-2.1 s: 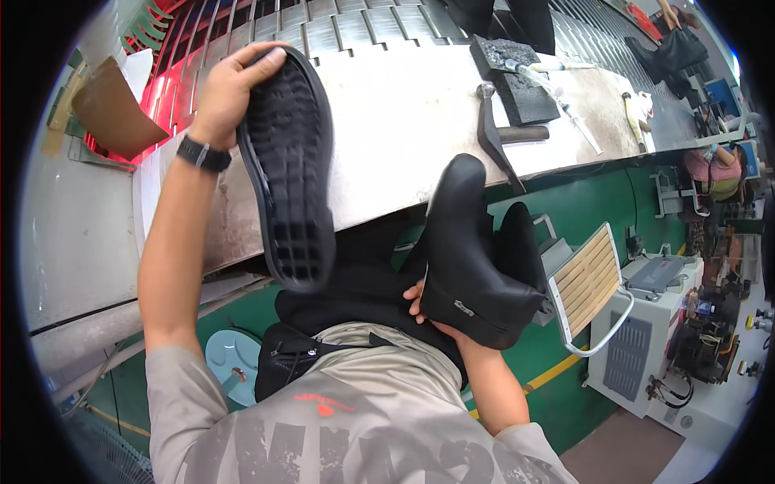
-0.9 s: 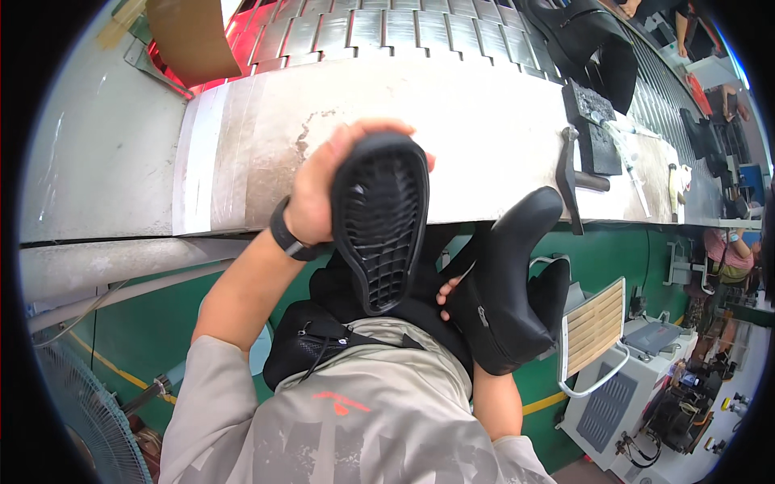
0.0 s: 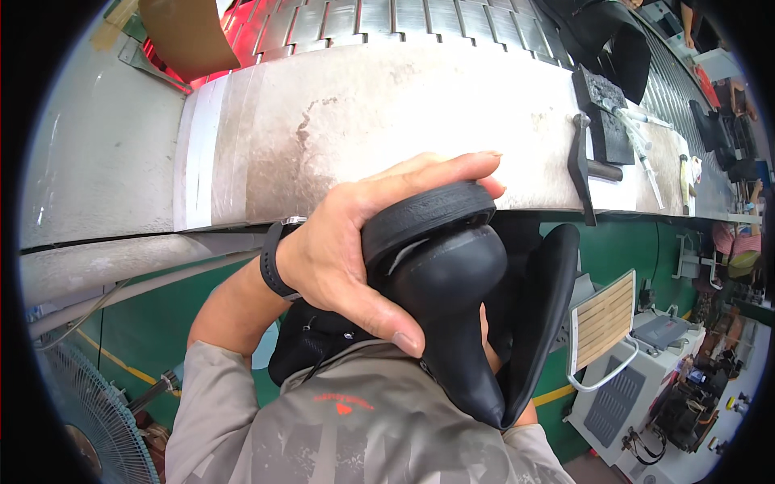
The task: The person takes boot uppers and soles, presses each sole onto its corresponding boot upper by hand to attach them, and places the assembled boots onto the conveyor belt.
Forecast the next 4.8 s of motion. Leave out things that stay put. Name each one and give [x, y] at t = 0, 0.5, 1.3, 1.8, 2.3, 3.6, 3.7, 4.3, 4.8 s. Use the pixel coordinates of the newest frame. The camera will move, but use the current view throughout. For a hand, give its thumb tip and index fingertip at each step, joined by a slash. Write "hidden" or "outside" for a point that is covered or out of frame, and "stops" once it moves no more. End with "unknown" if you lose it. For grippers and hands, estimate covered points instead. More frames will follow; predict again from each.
black rubber sole: [418, 220] [426, 221] [428, 217] [438, 204] [441, 197] [458, 251] [459, 252] [467, 238] [494, 149]
black leather boot upper: [466, 333] [464, 336] [463, 335] [468, 319] [471, 310] [496, 304] [497, 305] [496, 306] [501, 302]
left hand: [400, 376]/[484, 152] [423, 348]/[490, 161] [431, 334]/[487, 157] [470, 284]/[490, 151] [490, 256]/[508, 144] [483, 166]/[508, 150] [484, 163]/[514, 149] [489, 180]/[511, 157] [488, 149]/[504, 102]
right hand: [450, 289]/[415, 309] [447, 289]/[410, 305] [446, 280]/[405, 295] [450, 275]/[407, 290] [446, 284]/[405, 298] [477, 298]/[412, 330] [476, 299]/[414, 329] [481, 294]/[423, 314] [493, 282]/[440, 290]

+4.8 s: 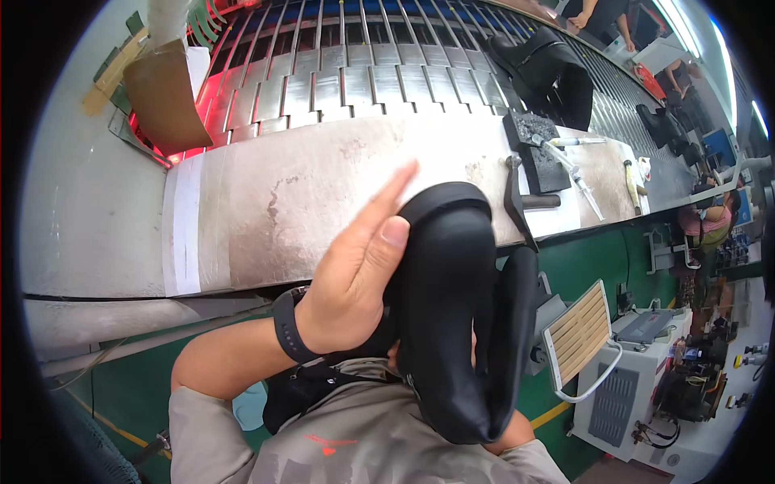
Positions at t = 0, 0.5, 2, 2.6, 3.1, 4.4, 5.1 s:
black rubber sole: [412, 218] [450, 219] [475, 132] [470, 121] [457, 85] [430, 108] [438, 100]
black leather boot upper: [448, 333] [438, 342] [405, 214] [401, 170] [394, 177] [372, 201] [391, 198]
left hand: [401, 222]/[421, 175] [436, 315]/[426, 176] [423, 194]/[398, 97] [420, 197]/[387, 94] [426, 198]/[383, 96] [411, 168]/[389, 98] [416, 181]/[382, 101]
right hand: [446, 319]/[402, 333] [442, 321]/[404, 329] [465, 120]/[487, 78] [448, 72]/[433, 33] [447, 93]/[454, 37] [411, 136]/[428, 106] [446, 85]/[433, 57]

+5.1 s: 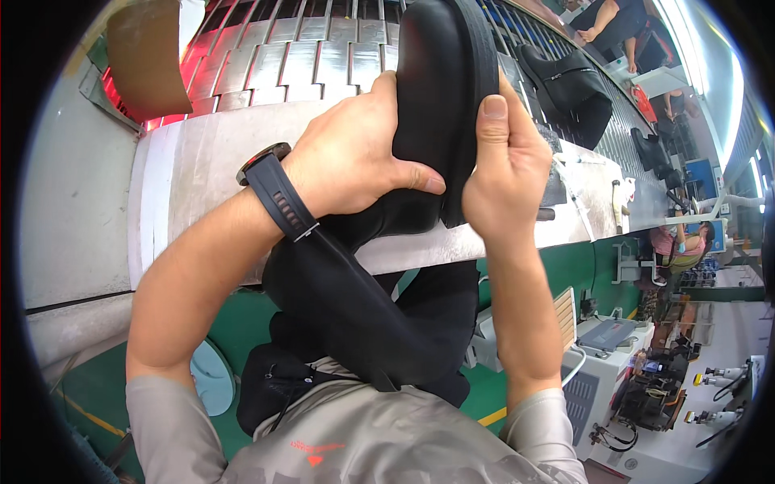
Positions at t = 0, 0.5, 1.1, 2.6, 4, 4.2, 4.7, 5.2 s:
black rubber sole: [475, 103] [493, 112] [516, 117] [508, 125] [402, 255] [465, 131] [503, 147] [485, 143]
black leather boot upper: [400, 200] [417, 169] [437, 164] [430, 167] [310, 217] [330, 163] [401, 124] [388, 112]
left hand: [426, 182]/[398, 87] [430, 198]/[397, 88] [441, 208]/[404, 90] [428, 212]/[401, 81] [295, 276]/[321, 225] [360, 143]/[358, 24] [485, 128]/[439, 25] [468, 85]/[421, 29]
right hand: [493, 91]/[476, 53] [517, 45]/[522, 100] [515, 16]/[530, 97] outside/[460, 6] [469, 133]/[446, 149] [440, 146]/[425, 174] [581, 33]/[524, 6] [562, 42]/[543, 27]

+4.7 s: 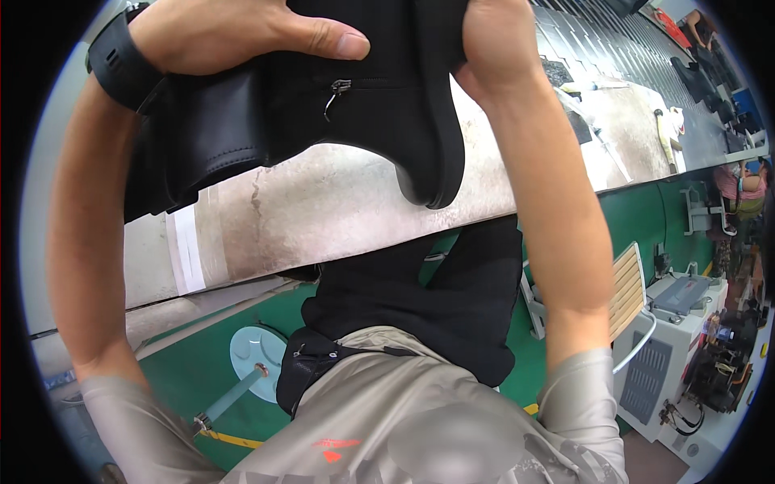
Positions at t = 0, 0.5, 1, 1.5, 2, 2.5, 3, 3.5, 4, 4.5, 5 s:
black rubber sole: [444, 85] [432, 87] [432, 59] [433, 54] [457, 55] [522, 248] [468, 327] [420, 342] [450, 355] [435, 184] [432, 189]
black leather boot upper: [321, 103] [315, 96] [318, 93] [314, 98] [319, 119] [407, 279] [375, 323] [182, 311] [166, 300] [309, 193] [326, 197]
left hand: [386, 74]/[320, 3] [361, 41]/[319, 12] [351, 44]/outside [354, 56]/outside [371, 94]/outside [365, 342]/[325, 241] [371, 369]/[312, 308] [318, 346]/[307, 325] [341, 357]/[325, 326] [381, 264]/[372, 202] [415, 296]/[366, 197]
right hand: outside outside outside outside outside [531, 388]/[544, 101] [571, 420]/[493, 319] [495, 447]/[431, 363] [482, 441]/[485, 365] [443, 239]/[479, 171] [449, 223]/[455, 197]

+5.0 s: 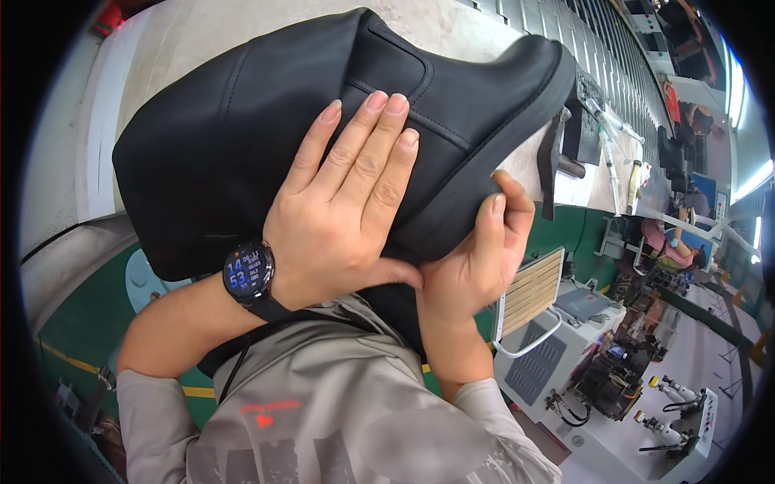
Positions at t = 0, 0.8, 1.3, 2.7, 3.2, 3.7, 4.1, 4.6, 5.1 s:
black rubber sole: [490, 157] [465, 204] [493, 172] [497, 160] [512, 141] [498, 145] [434, 162] [473, 178] [500, 172]
black leather boot upper: [333, 109] [341, 121] [348, 119] [350, 112] [366, 93] [362, 92] [310, 14] [388, 124] [392, 145]
left hand: [422, 273]/[412, 133] [437, 236]/[425, 142] [441, 236]/[426, 141] [439, 247]/[455, 175] [441, 242]/[459, 176] [441, 239]/[455, 157] [337, 135]/[364, 34] [504, 46]/[443, 53] [502, 51]/[454, 62]
right hand: [488, 201]/[497, 173] [483, 209]/[472, 180] [498, 195]/[511, 123] [492, 181]/[509, 79] [634, 102]/[547, 60] [556, 51]/[523, 49] [570, 96]/[502, 123] [507, 198]/[497, 200] [535, 27]/[487, 42]

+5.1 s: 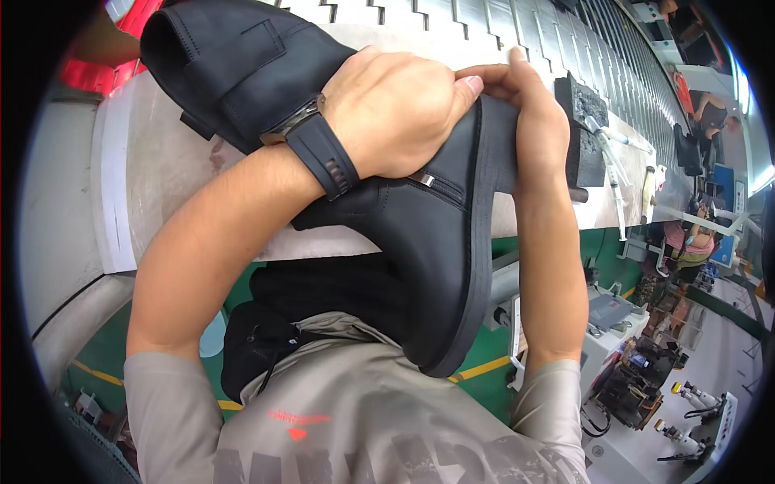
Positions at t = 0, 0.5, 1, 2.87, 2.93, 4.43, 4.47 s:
black rubber sole: [484, 218] [492, 232] [487, 231] [628, 184] [720, 179] [637, 392] [623, 396]
black leather boot upper: [375, 200] [384, 188] [384, 194] [513, 177] [660, 78] [749, 148] [735, 166]
left hand: [478, 88]/[433, 102] [457, 104]/[440, 79] [460, 91]/[445, 82] [619, 70]/outside unknown
right hand: [515, 51]/[465, 74] [534, 148]/[518, 143] [472, 246]/[501, 275] [718, 153]/[659, 48] [758, 219]/[710, 68] [565, 391]/[641, 328] [552, 383]/[629, 321]

